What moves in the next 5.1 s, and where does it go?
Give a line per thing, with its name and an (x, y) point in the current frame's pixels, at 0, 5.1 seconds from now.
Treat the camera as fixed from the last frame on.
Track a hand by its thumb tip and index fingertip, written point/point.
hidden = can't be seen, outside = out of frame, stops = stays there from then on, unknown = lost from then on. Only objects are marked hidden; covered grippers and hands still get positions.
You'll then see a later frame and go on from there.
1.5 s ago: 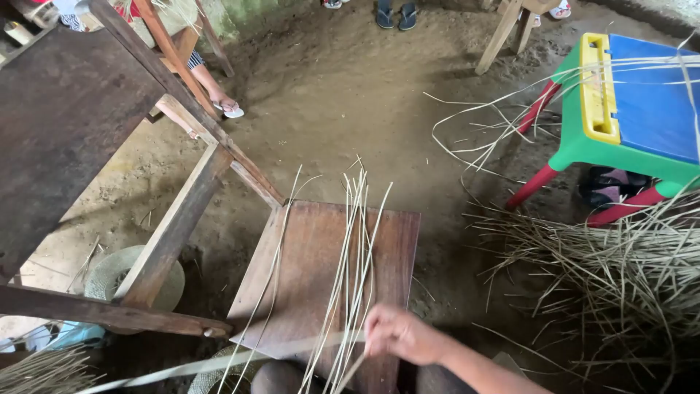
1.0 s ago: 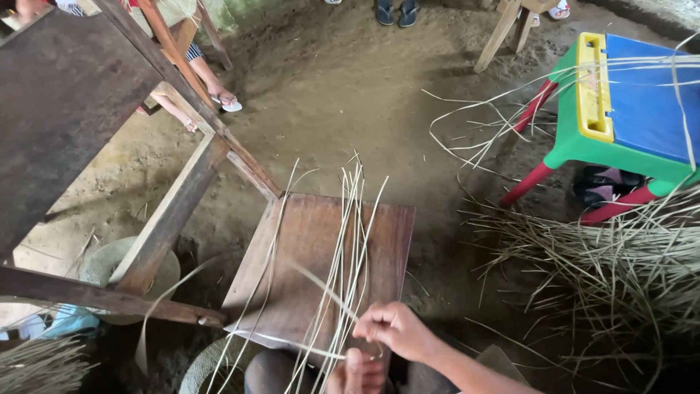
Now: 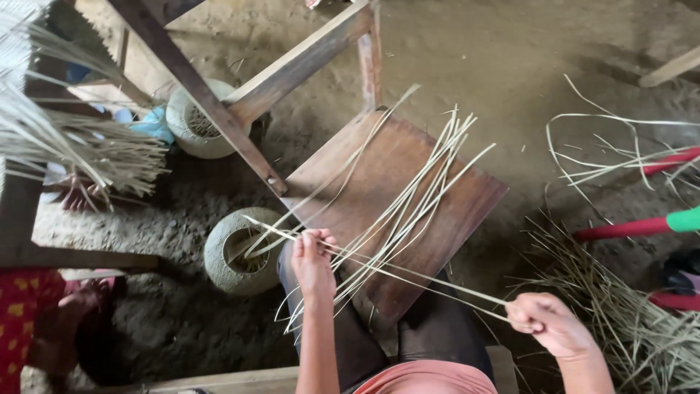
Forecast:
pale straw strand: (399, 276) (379, 297)
right hand: (522, 307)/(522, 325) (413, 222)/(409, 232)

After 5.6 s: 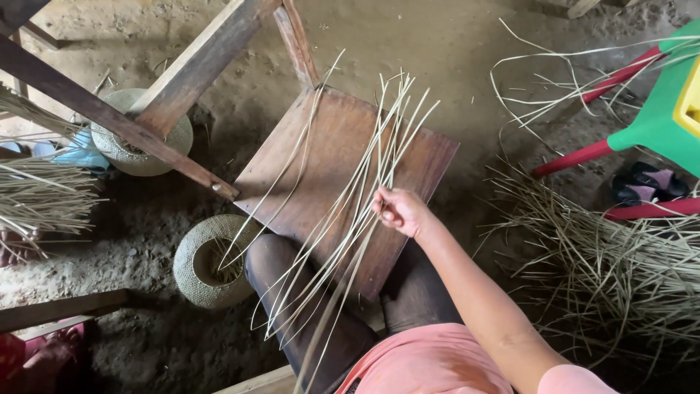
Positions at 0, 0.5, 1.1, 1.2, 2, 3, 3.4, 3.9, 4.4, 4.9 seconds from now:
pale straw strand: (350, 282) (401, 216) (364, 200) (363, 205) (356, 206) (351, 213) hidden hidden hidden hidden
right hand: (380, 186)/(379, 198) (454, 131)/(450, 146) (337, 266)/(329, 262) (318, 302)/(303, 289) (302, 317)/(307, 318) (295, 310)/(294, 306) (299, 298)/(296, 291) (297, 273)/(301, 276) (301, 263)/(301, 266) (302, 247)/(303, 249)

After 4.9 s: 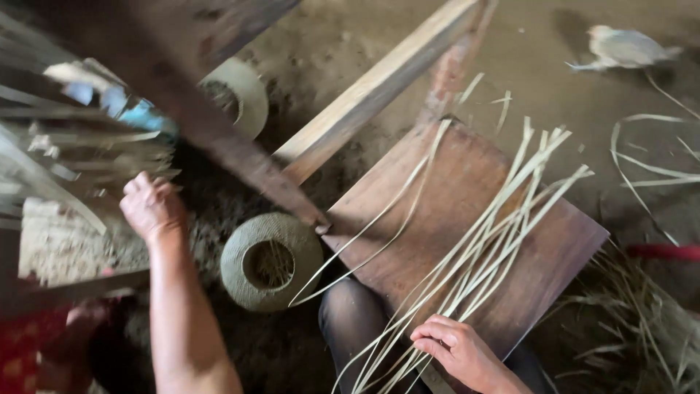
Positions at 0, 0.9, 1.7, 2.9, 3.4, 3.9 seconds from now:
pale straw strand: (71, 164) (190, 279) (693, 357) outside (443, 269) (419, 352)
left hand: (160, 185)/(160, 191) (371, 343)/(393, 332) outside/(368, 378) (421, 374)/(443, 391) outside/(646, 386) outside
right hand: (415, 341)/(413, 341) (436, 324)/(409, 323) outside outside outside outside

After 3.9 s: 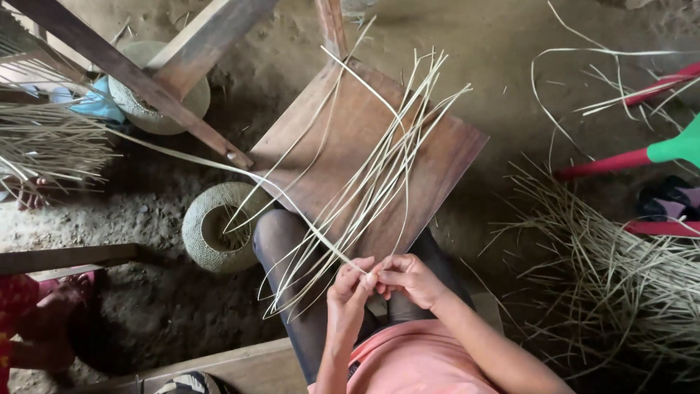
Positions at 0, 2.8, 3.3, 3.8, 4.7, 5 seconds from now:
pale straw strand: (317, 233) (383, 272) (382, 272) (388, 276) (374, 206) (372, 199)
right hand: (377, 277)/(374, 277) (393, 180)/(390, 182) (393, 179)/(389, 181) (395, 179)/(393, 180) (416, 157)/(420, 145) (400, 172)/(401, 160)

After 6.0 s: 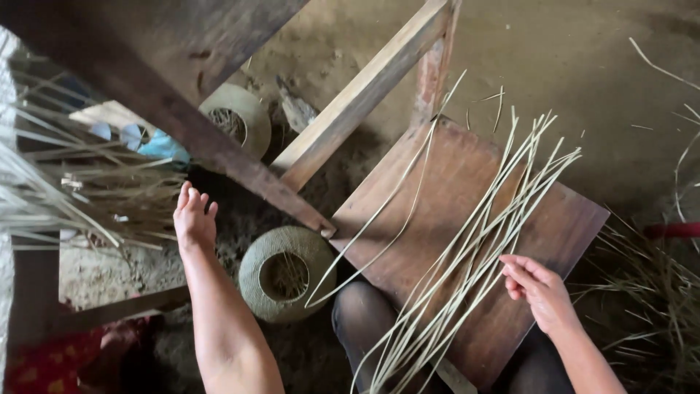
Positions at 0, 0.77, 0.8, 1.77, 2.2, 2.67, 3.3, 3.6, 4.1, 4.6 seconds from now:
long pale straw strand: hidden hidden hidden hidden (94, 174) (103, 218) (175, 279) (200, 290) (255, 317) (274, 314)
left hand: (191, 190)/(188, 185) (248, 230)/(241, 225) (243, 227)/(234, 220) (189, 199)/(197, 202) (189, 195)/(189, 196) (275, 250)/(286, 250) (491, 393)/(496, 383) outside outside outside
right hand: (509, 269)/(499, 260) (470, 285)/(463, 277) (471, 287)/(462, 280) (479, 289)/(467, 288) (472, 292)/(461, 292) (476, 294)/(459, 294) (484, 362)/(460, 350) (495, 391)/(485, 384) outside (485, 380)/(481, 376)

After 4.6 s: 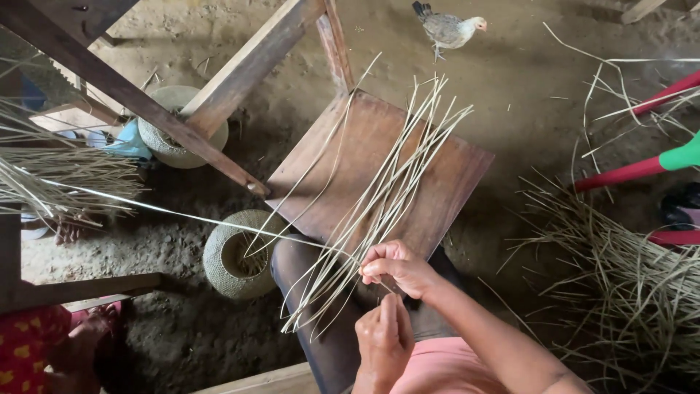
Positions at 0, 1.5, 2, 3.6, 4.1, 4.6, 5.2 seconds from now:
long pale straw strand: (175, 213) (197, 240) (213, 252) (340, 284) (313, 258) (597, 251) (409, 225)
left hand: (396, 302)/(397, 317) (329, 265)/(349, 255) (272, 252)/(279, 247) (316, 308)/(337, 296) unknown
right hand: (365, 271)/(364, 270) (387, 277)/(393, 283) (493, 260)/(489, 253) (477, 194)/(465, 190) (530, 182)/(527, 177) (463, 224)/(447, 238) (406, 272)/(397, 276)

